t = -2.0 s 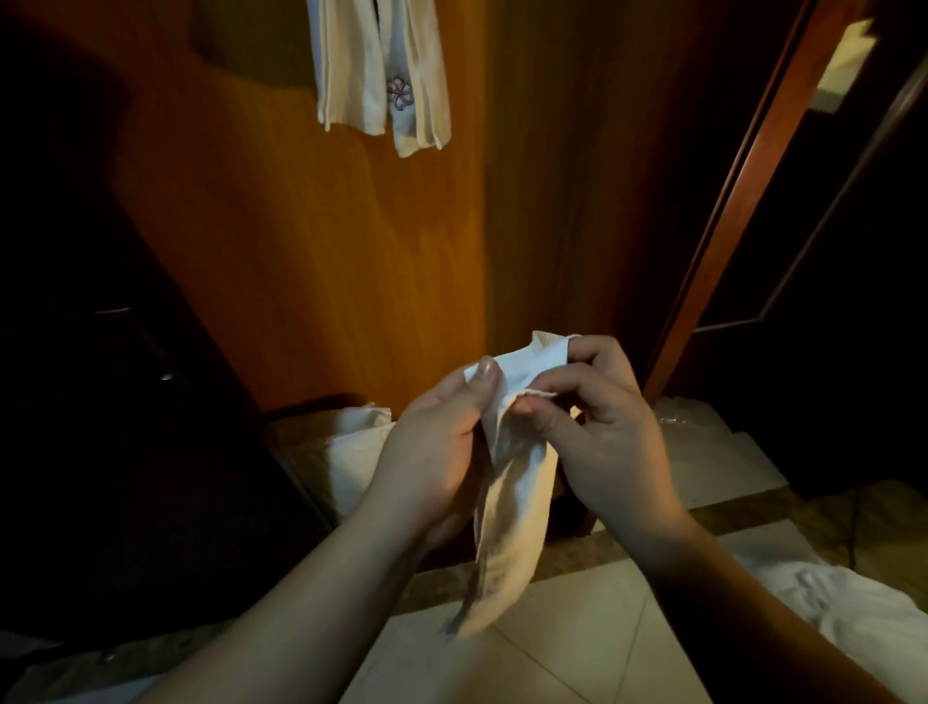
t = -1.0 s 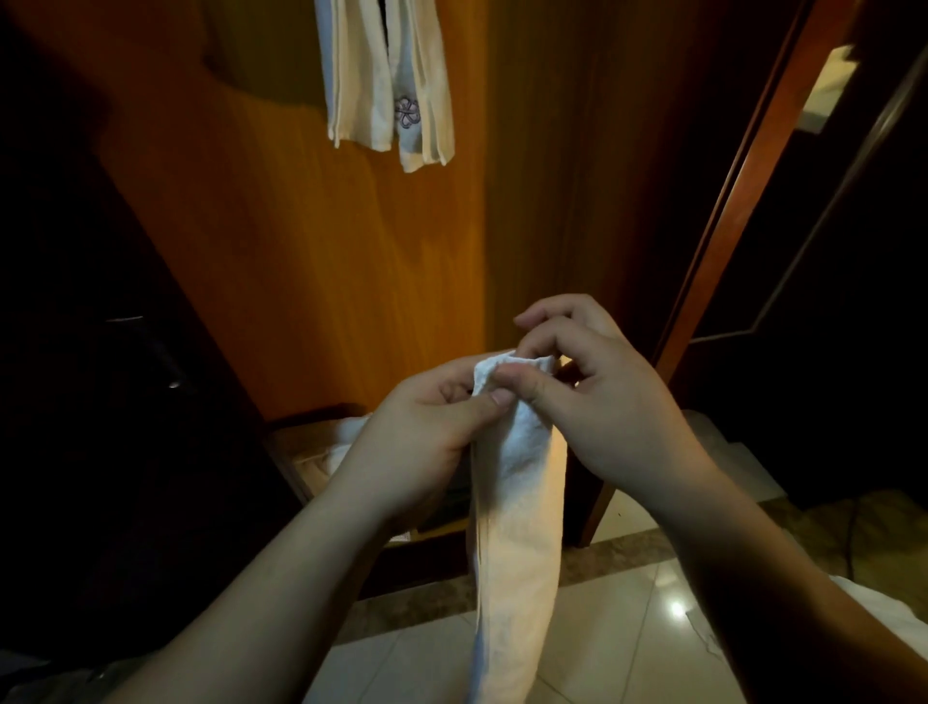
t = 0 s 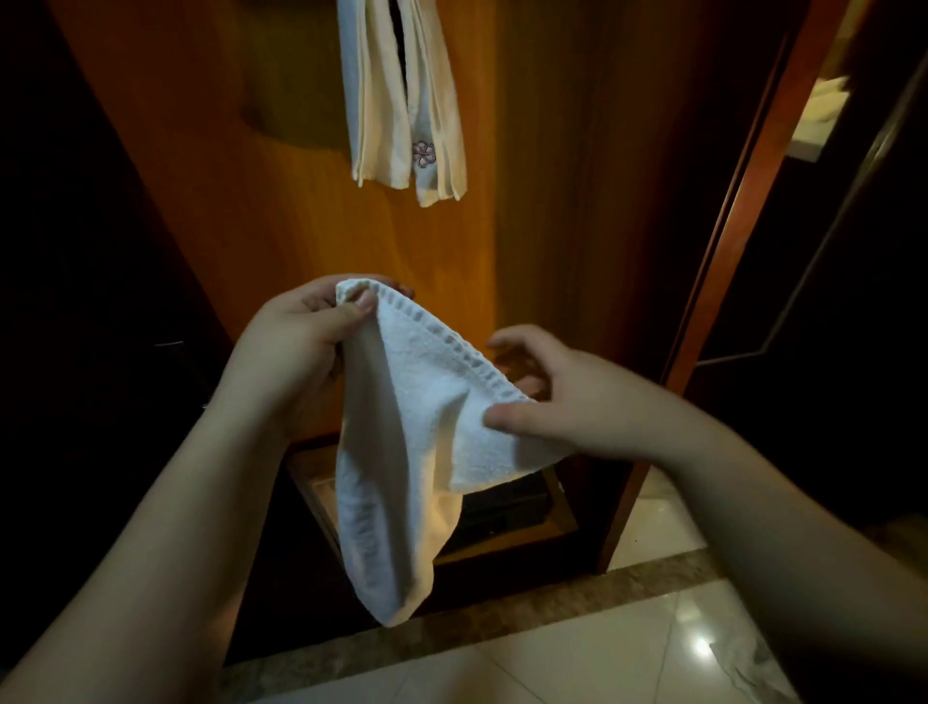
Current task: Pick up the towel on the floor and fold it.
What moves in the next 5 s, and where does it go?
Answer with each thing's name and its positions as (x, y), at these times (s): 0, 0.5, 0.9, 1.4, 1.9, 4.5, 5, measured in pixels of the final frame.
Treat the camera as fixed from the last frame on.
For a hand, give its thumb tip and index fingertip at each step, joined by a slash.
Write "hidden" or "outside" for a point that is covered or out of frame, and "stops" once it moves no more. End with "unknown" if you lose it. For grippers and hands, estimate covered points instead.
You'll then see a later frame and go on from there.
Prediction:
white towel with red flower: (413, 435) (442, 453) (484, 415) (496, 410) (473, 415) (511, 433) (559, 406)
left hand: (372, 292)/(399, 290) (361, 297)/(382, 289) (357, 291)/(383, 280) (383, 280)/(410, 270) (357, 257)/(378, 247) (460, 355)/(450, 316) (541, 423)/(553, 412)
right hand: (467, 409)/(468, 337) (549, 297)/(535, 304) (608, 246)/(576, 251) (602, 262)/(567, 267) (607, 250)/(540, 266) (548, 311)/(498, 317) (660, 182)/(563, 210)

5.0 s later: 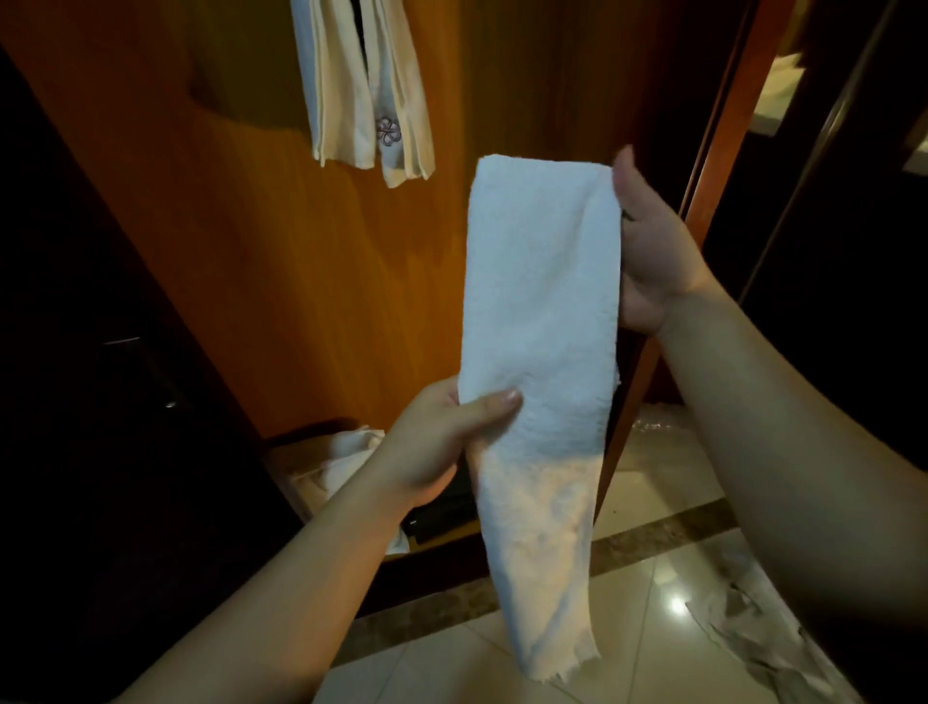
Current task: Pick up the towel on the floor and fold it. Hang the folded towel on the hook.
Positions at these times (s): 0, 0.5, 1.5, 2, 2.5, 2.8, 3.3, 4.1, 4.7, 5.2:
white towel with red flower: (536, 385) (486, 410) (449, 254) (487, 137) outside outside outside outside outside outside
left hand: (519, 403)/(530, 392) (473, 283)/(476, 291) (321, 241)/(400, 283) unknown
right hand: (629, 153)/(533, 185) (511, 421)/(469, 409) (543, 81)/(453, 115) unknown

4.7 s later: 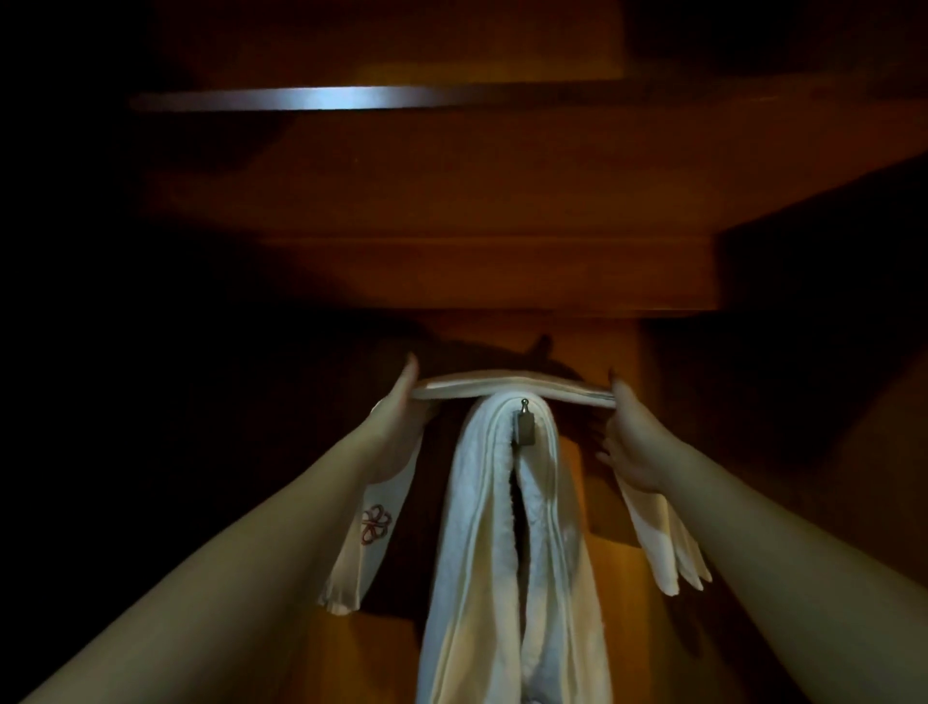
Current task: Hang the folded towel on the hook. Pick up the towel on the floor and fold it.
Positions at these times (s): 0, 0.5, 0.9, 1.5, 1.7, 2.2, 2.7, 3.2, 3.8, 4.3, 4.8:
white towel with red flower: (515, 386) (512, 392) (468, 443) (439, 519) stops
left hand: (416, 352)/(464, 381) (401, 385)/(470, 409) (433, 494)/(467, 526) (339, 597)/(392, 650) outside unknown
right hand: (611, 371)/(583, 395) (604, 428)/(589, 442) (559, 476)/(535, 505) (655, 580)/(612, 639) outside unknown

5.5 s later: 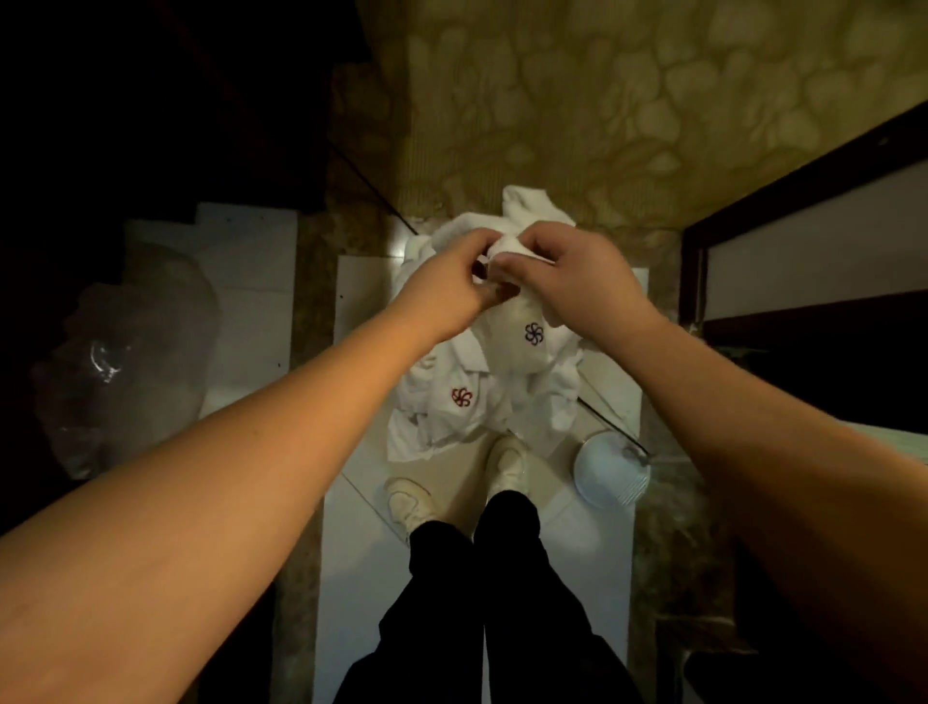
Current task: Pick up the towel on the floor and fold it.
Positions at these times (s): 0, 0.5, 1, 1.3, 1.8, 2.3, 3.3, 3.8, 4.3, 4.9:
white towel with dark flower: (510, 298) (531, 254) hidden hidden hidden hidden hidden hidden hidden hidden
left hand: (510, 285)/(511, 250) outside unknown

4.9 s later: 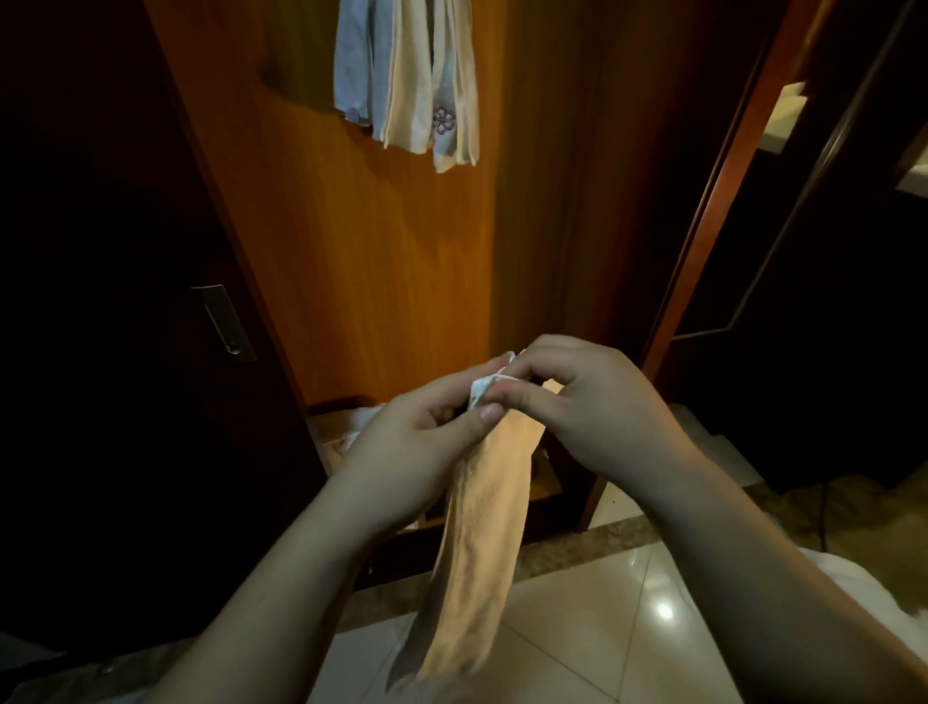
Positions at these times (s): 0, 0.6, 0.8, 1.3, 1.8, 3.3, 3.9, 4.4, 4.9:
white towel with dark flower: (478, 523) (499, 533) (479, 540) (447, 525) (458, 455) (449, 436) (489, 431) (468, 474) (494, 454)
left hand: (504, 404)/(520, 355) (485, 418)/(492, 320) (467, 411)/(481, 322) (457, 371)/(461, 315) (396, 301)/(425, 306) (340, 302)/(361, 303) (360, 270)/(389, 269) (377, 313)/(403, 313) (397, 394)/(420, 398)
right hand: (484, 384)/(481, 395) (464, 387)/(490, 321) (475, 391)/(474, 349) (465, 375)/(470, 374) (536, 399)/(536, 379) (572, 314)/(579, 303) (598, 267)/(590, 251) (567, 343)/(527, 348) (565, 380)/(552, 397)

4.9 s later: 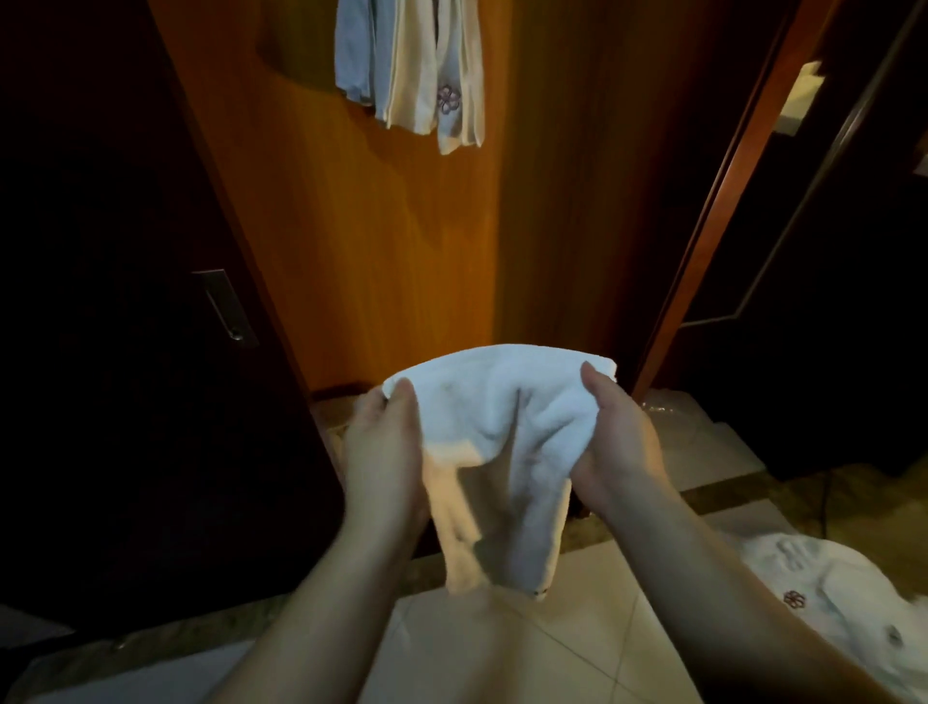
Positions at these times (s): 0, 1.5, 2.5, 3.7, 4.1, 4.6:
white towel with dark flower: (500, 443) (540, 451) (501, 411) (546, 366) (528, 266) hidden
left hand: (402, 381)/(425, 385) (488, 361)/(455, 317) (500, 256)/(495, 265) (467, 225)/(489, 265) (398, 157)/(487, 202) unknown
right hand: (573, 368)/(559, 385) (574, 338)/(527, 311) (568, 426)/(483, 424) (618, 216)/(544, 228) (647, 58)/(561, 89) unknown

